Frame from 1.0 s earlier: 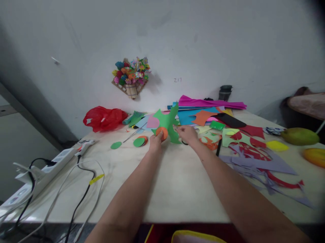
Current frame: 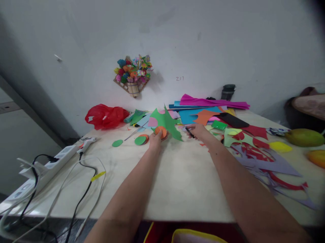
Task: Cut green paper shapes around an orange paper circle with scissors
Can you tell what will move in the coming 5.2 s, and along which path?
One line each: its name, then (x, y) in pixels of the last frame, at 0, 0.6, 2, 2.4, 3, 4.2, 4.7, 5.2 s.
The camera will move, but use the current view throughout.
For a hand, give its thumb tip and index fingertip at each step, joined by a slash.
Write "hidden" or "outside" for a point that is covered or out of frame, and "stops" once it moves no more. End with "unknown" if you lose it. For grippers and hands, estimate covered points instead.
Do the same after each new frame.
black-handled scissors: (189, 131) (181, 138) (179, 138) stops
right hand: (185, 132)/(184, 130) (182, 139)/(186, 142) (178, 139)/(181, 140) (178, 138)/(178, 139) (172, 139)/(177, 139) stops

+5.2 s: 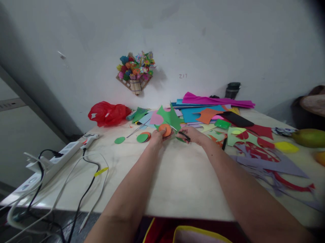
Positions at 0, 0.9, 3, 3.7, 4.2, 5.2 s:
jagged green paper sheet: (171, 119) (171, 120) (174, 123) stops
left hand: (168, 125)/(168, 127) (167, 127)/(168, 128) (169, 130)/(169, 131) (168, 130)/(169, 131) (167, 130)/(169, 132) (167, 132)/(167, 134)

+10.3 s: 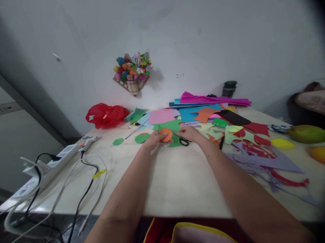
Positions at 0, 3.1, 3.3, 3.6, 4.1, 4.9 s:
left hand: (171, 133)/(168, 136) (166, 134)/(165, 136) stops

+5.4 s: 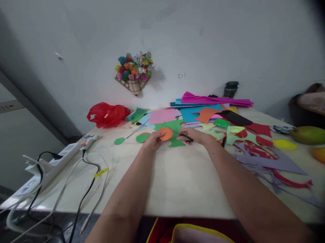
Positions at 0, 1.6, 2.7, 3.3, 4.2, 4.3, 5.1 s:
right hand: (175, 136)/(181, 138) (176, 139)/(180, 138) (175, 140)/(179, 138) (176, 140)/(179, 138) (177, 139)/(180, 139) (177, 140)/(179, 139) (178, 142)/(180, 140)

